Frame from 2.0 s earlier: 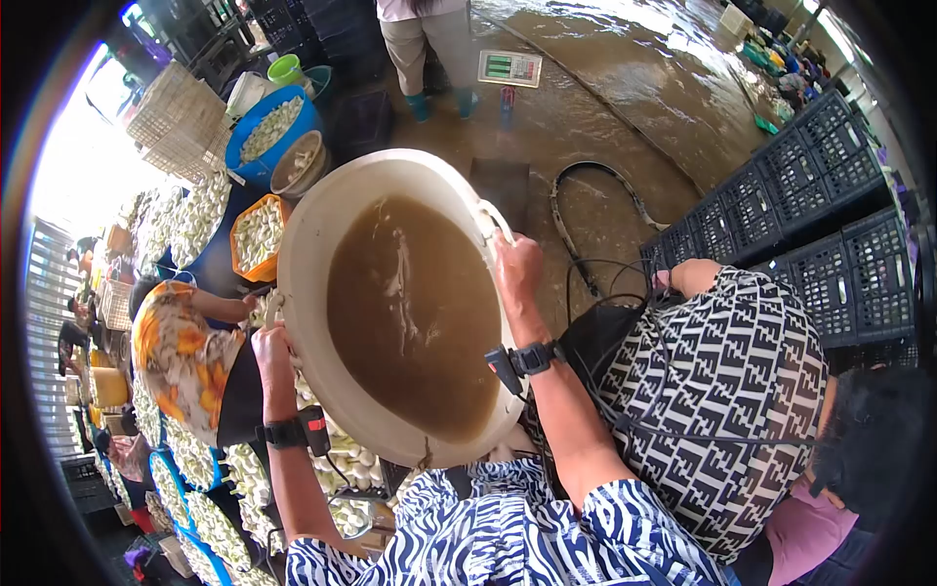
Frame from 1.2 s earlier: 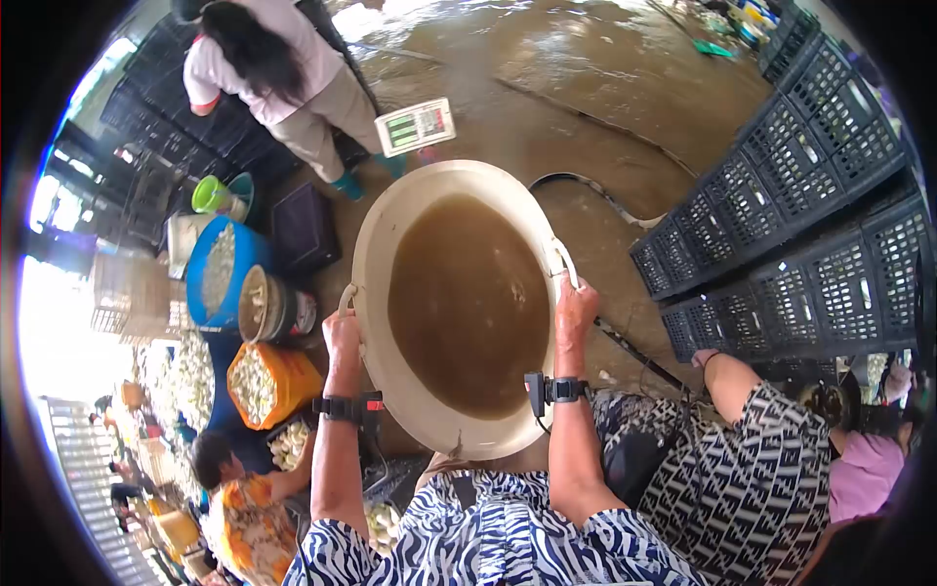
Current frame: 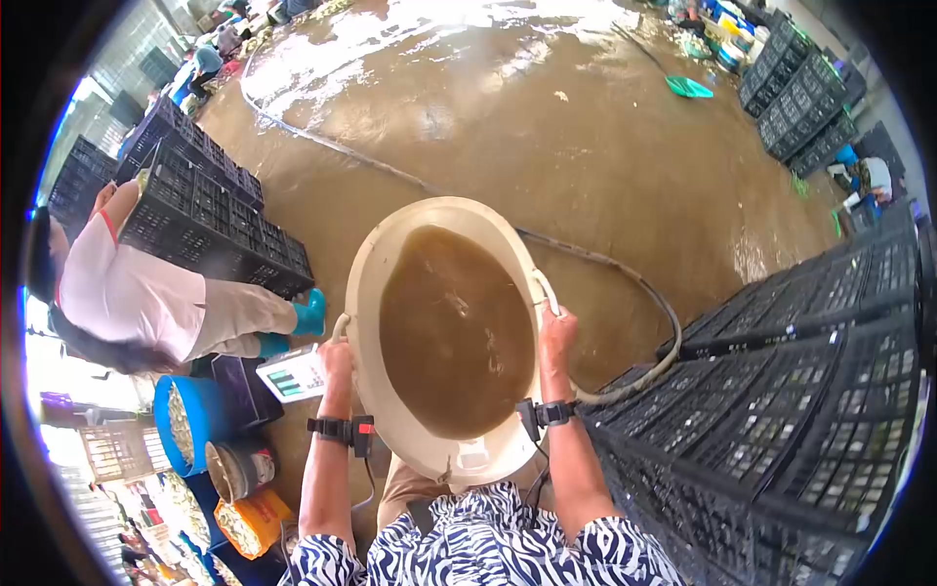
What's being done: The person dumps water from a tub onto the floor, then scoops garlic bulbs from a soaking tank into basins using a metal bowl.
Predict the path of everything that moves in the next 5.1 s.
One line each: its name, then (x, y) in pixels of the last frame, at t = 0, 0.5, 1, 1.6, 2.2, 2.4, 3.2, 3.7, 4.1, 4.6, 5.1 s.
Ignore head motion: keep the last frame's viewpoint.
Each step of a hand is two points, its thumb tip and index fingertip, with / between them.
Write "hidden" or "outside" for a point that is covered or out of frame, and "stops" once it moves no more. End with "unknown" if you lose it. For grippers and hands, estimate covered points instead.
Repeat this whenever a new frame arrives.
cream plastic tub with handles: (447, 340) (490, 187) (485, 113) (513, 105) (519, 91) (510, 92) (455, 175) (388, 266) (406, 405) (467, 505) (468, 517)
left hand: (348, 337)/(351, 324) (414, 164)/(415, 169) (430, 99)/(429, 104) (473, 90)/(472, 95) (476, 68)/(474, 69) (465, 66)/(465, 66) (395, 233)/(391, 232) (444, 303)/(444, 308) (453, 416)/(461, 417) (505, 500)/(514, 499) (522, 526)/(526, 518)
right hand: (542, 298)/(544, 308) (575, 155)/(577, 169) (551, 119)/(549, 128) (554, 100)/(554, 106) (556, 87)/(555, 90) (556, 97)/(553, 99) (476, 106)/(481, 112) (370, 140)/(374, 144) (336, 206)/(342, 205) (261, 366)/(265, 363) (257, 422)/(258, 416)

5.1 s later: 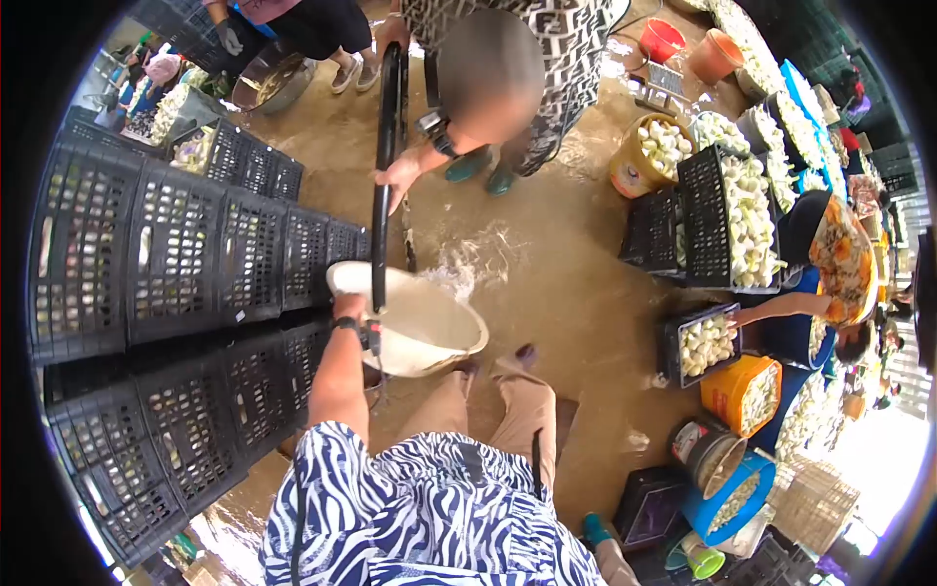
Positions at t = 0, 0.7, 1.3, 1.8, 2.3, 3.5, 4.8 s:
cream plastic tub with handles: (413, 319) (427, 393) (539, 240) (576, 84) (580, 13) outside outside
left hand: (356, 296)/(354, 299) (370, 381)/(367, 385) (538, 245)/(520, 241) (584, 59)/(572, 59) outside outside outside
right hand: (585, 508)/(582, 510) (709, 141)/(706, 140) (679, 54)/(674, 54) (686, 18)/(688, 23) outside outside (711, 66)/(707, 68)

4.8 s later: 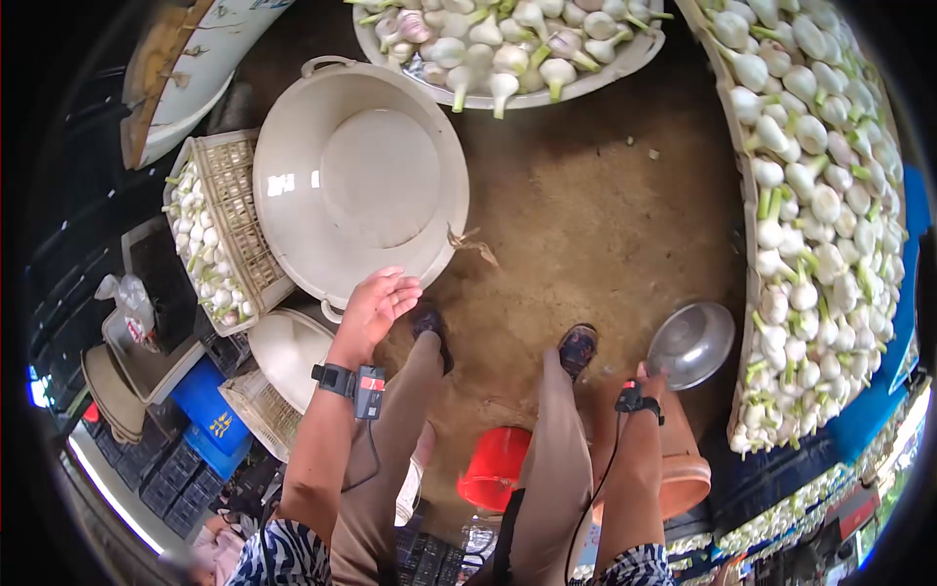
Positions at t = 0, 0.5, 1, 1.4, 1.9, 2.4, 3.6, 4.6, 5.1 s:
metal bowl: (690, 346) (661, 294) (112, 308) hidden hidden outside outside (220, 194) (149, 170)
scoop of garlic bulbs: hidden hidden hidden hidden hidden hidden outside (341, 186) (347, 203)
left hand: (391, 276)/(401, 266) (321, 306)/(333, 288) (142, 414)/(145, 391) (67, 408)/(74, 383) unknown
right hand: (665, 364)/(656, 358) (658, 367)/(665, 373) (57, 320)/(85, 262) unknown

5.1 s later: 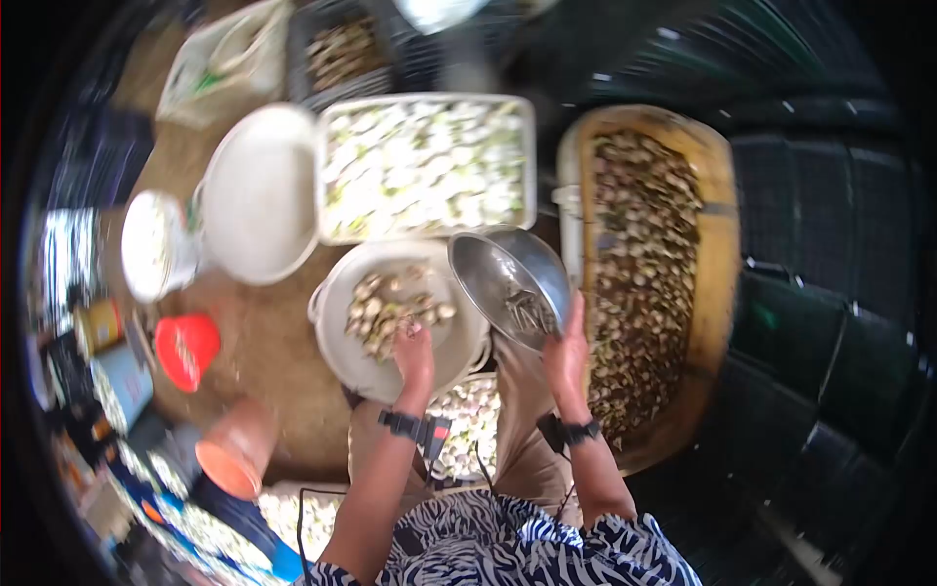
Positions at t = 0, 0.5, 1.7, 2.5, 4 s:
metal bowl: (511, 286) (717, 231) (623, 290) (684, 331) (694, 361)
scoop of garlic bulbs: hidden hidden (579, 304) (651, 346) (402, 311)
left hand: (429, 326)/(426, 327) (633, 192)/(614, 180) (622, 260)/(603, 251) (674, 305)/(647, 291) (642, 281)/(640, 270)
right hand: (556, 329)/(581, 293) (717, 258)/(733, 248) (634, 316)/(646, 302) (700, 371)/(713, 345) (694, 388)/(715, 382)

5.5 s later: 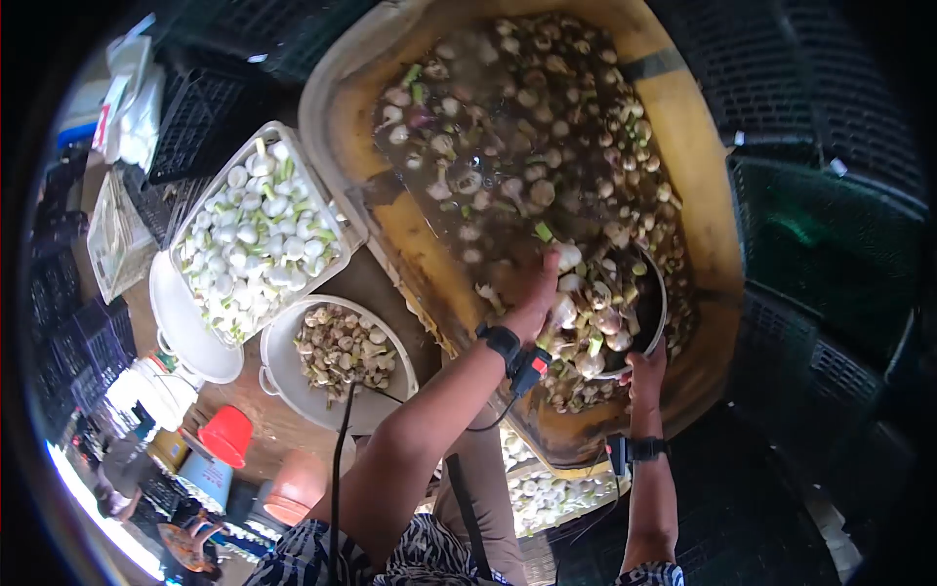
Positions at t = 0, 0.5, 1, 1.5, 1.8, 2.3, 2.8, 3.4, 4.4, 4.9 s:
metal bowl: (612, 311) (448, 476) (304, 414) (398, 387) (697, 266) (607, 200) (556, 275) (621, 318) (292, 418) (404, 396)
scoop of garlic bulbs: (593, 308) (497, 395) (344, 360) (330, 356) (330, 356) (330, 356) (330, 356) (330, 356) hidden hidden
scoop of garlic bulbs: hidden hidden hidden hidden hidden hidden (533, 284) (613, 307) (349, 351) (334, 356)
left hand: (551, 247)/(561, 249) (317, 439)/(354, 418) (322, 433)/(326, 427) (320, 424)/(315, 404) (485, 231)/(469, 213) (491, 180)/(460, 177) (526, 227)/(516, 235) (581, 261)/(579, 263) (318, 433)/(330, 428) (311, 417)/(308, 404)
right hand: (631, 354)/(647, 324) (492, 545)/(524, 502) (327, 426)/(297, 395) (469, 449)/(487, 424) (702, 301)/(735, 293) (625, 221)/(632, 193) (586, 285)/(599, 264) (659, 364)/(676, 316) (305, 424)/(284, 393) (481, 460)/(501, 441)

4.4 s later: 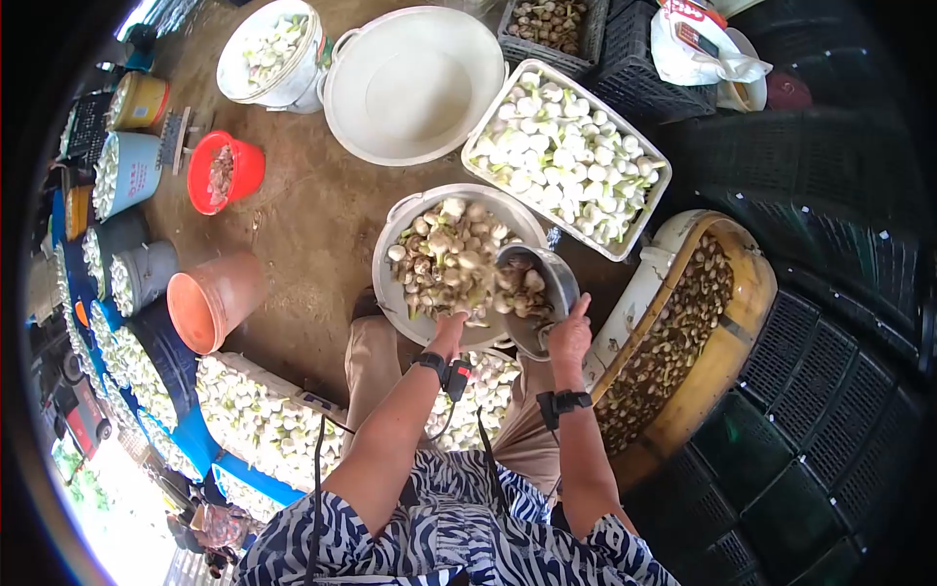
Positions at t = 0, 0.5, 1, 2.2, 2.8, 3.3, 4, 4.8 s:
metal bowl: (536, 297) (680, 370) (602, 465) (639, 396) (688, 424) (558, 310) (627, 311) (705, 336)
scoop of garlic bulbs: (490, 275) (463, 260) (463, 260) (463, 260) (463, 260) hidden hidden hidden
scoop of garlic bulbs: hidden hidden hidden (646, 386) (693, 412) (501, 284) (503, 267) hidden
left hand: (466, 312)/(452, 313) (606, 328)/(607, 319) (658, 323)/(656, 304) (651, 358)/(641, 364) (686, 377)/(674, 375) (458, 297)/(448, 302) (515, 315)/(511, 307) (665, 283)/(659, 265)
right hand: (564, 319)/(589, 291) (675, 417)/(703, 410) (597, 475)/(605, 483) (643, 419)/(651, 413) (688, 456)/(704, 438) (573, 335)/(598, 308) (642, 356)/(670, 338) (704, 352)/(716, 344)

